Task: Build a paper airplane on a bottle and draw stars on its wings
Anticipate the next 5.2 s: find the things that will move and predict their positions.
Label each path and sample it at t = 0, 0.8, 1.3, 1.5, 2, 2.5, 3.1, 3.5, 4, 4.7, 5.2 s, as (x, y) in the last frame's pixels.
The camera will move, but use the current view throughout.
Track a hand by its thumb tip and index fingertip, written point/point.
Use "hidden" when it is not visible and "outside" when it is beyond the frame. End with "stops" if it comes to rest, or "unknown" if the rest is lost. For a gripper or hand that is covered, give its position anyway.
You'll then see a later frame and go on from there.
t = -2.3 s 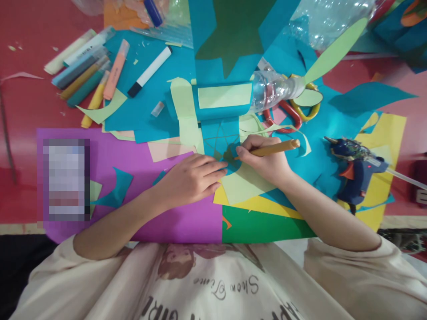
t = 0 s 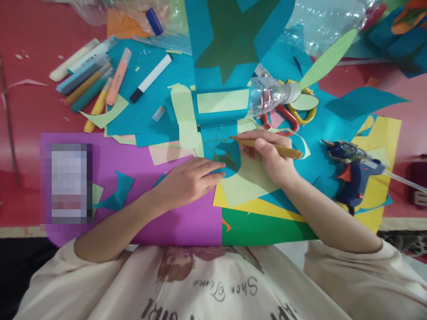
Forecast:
ochre yellow marker: (267, 147) (247, 150) (246, 155) (247, 155) (248, 149) (247, 155) (251, 149) (249, 151) (248, 156) (250, 155) (250, 151)
right hand: (248, 140)/(236, 143) (233, 152)/(229, 147) (232, 155)/(228, 155) (233, 153)/(230, 155) (234, 149)/(231, 147) (232, 154)/(230, 156) (237, 144)/(236, 147) (234, 147)/(234, 150) (233, 153)/(233, 159) (235, 151)/(234, 157) (236, 146)/(237, 151)

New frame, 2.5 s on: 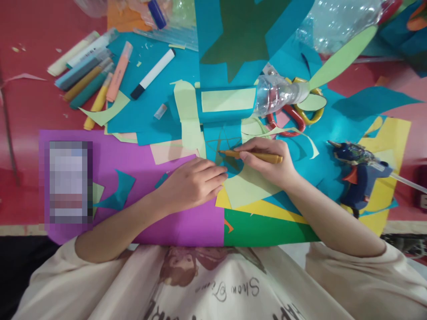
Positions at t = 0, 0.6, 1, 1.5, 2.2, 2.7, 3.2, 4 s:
right hand: (236, 154)/(233, 156) (241, 144)/(240, 147) (238, 147)/(238, 150) (237, 153)/(236, 159) (239, 151)/(238, 157) (240, 146)/(241, 151) (242, 145)/(242, 150) (238, 152)/(238, 160)

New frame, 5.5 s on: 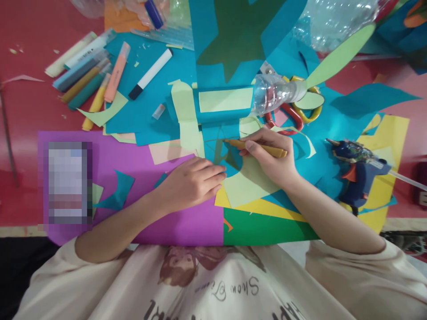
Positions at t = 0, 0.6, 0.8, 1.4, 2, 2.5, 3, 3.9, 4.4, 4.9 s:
right hand: (243, 141)/(243, 149) (244, 141)/(243, 148) (243, 142)/(244, 152) (239, 150)/(240, 158) (241, 150)/(241, 159) (241, 148)/(241, 157) (239, 149)/(241, 159) (240, 143)/(239, 144) (240, 149)/(239, 156) (241, 145)/(239, 151)

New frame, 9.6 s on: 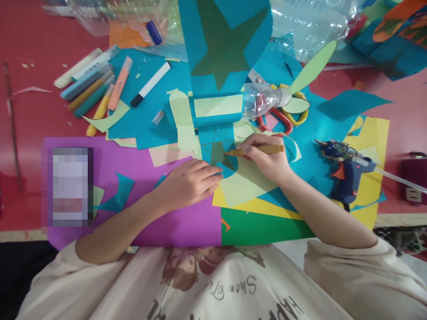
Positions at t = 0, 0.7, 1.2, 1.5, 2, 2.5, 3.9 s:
ochre yellow marker: (254, 151) (265, 143) (262, 152) (258, 156) (258, 156) (264, 151) (261, 152)
right hand: (243, 146)/(241, 155) (253, 134)/(245, 141) (239, 146)/(242, 148) (234, 152)/(239, 156) (236, 151)/(240, 157) (243, 144)/(246, 150) (241, 145)/(244, 151)

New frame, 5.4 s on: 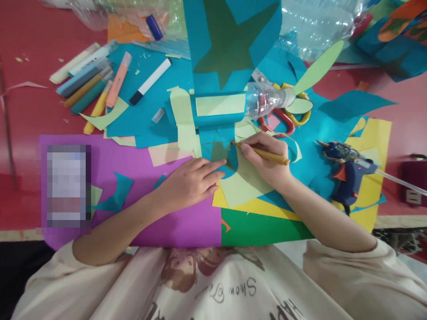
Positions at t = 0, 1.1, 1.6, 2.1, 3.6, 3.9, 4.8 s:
ochre yellow marker: (261, 153) (257, 156) (258, 154) (254, 158) (254, 154) (255, 154) (252, 155)
right hand: (240, 145)/(243, 152) (235, 151)/(237, 155) (238, 147)/(239, 151) (232, 155)/(234, 157) (234, 150)/(235, 152) (234, 149)/(236, 151) (232, 152)/(231, 151)

